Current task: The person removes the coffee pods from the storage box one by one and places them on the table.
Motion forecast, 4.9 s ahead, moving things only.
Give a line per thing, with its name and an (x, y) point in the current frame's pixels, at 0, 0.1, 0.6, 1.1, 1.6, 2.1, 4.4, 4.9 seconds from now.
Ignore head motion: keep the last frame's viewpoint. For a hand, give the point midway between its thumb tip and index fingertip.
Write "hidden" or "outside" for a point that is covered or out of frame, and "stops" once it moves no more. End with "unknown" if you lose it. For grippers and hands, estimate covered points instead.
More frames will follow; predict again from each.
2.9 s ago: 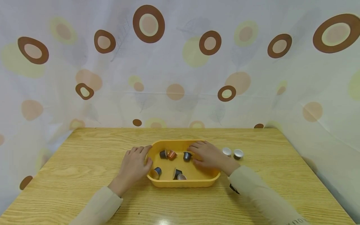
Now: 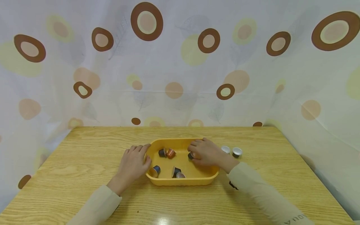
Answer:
dark gray coffee pod with silver lid: (191, 156) (192, 155) (199, 152) (208, 149) (217, 147) (223, 152) (225, 160) (225, 160)
right hand: (194, 154) (195, 154) (200, 151) (208, 147) (217, 146) (223, 151) (224, 160) (222, 154)

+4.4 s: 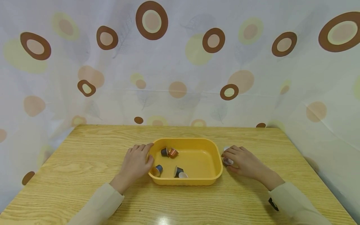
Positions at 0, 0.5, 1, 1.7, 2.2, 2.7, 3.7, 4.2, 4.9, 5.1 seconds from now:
right hand: (227, 160) (225, 155) (220, 149) (205, 152) (194, 158) (185, 163) (178, 167) stops

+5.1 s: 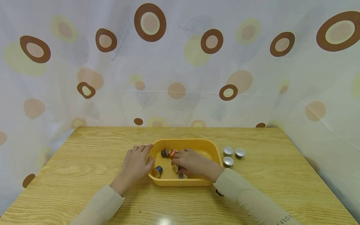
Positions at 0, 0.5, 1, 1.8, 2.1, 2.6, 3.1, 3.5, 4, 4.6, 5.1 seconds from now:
black coffee pod with silver lid: (177, 169) (176, 167) (177, 165) (184, 162) (188, 161) (197, 158) (207, 154) (216, 151) (221, 150) (232, 153) (238, 157)
right hand: (180, 168) (180, 166) (179, 163) (186, 160) (190, 160) (198, 158) (208, 153) (216, 150) (221, 150) (231, 152) (238, 156)

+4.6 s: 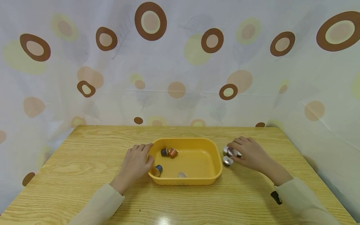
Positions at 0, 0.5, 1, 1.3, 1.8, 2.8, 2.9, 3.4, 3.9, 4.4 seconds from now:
black coffee pod with silver lid: (232, 152) (238, 156) (239, 160) stops
right hand: (231, 151) (237, 155) (238, 159) (238, 159) (238, 159) (237, 158) (237, 157) (232, 153) (222, 150) (210, 152)

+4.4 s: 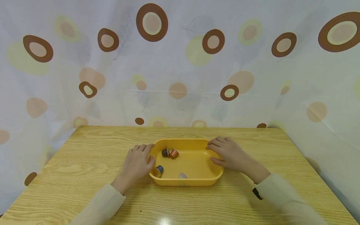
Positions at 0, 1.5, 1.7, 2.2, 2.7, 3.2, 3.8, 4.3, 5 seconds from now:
greenish coffee pod with silver lid: (183, 176) (183, 176) (183, 176) (183, 176) (182, 175) (182, 175) (184, 172) (189, 168) (202, 161)
right hand: (211, 152) (190, 170) (190, 171) (187, 172) (187, 173) (186, 172) (187, 172) (191, 168) (204, 161)

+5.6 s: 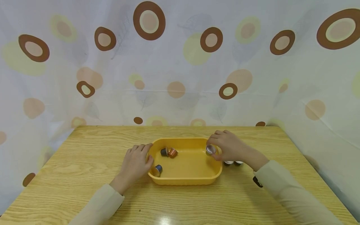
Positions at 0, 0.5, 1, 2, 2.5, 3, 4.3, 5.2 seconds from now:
greenish coffee pod with silver lid: (210, 149) (220, 147) (231, 148) (251, 150) (253, 153) (252, 153) (250, 154) hidden
right hand: (213, 150) (222, 148) (231, 148) (251, 150) (253, 153) (252, 153) (244, 146) (221, 145)

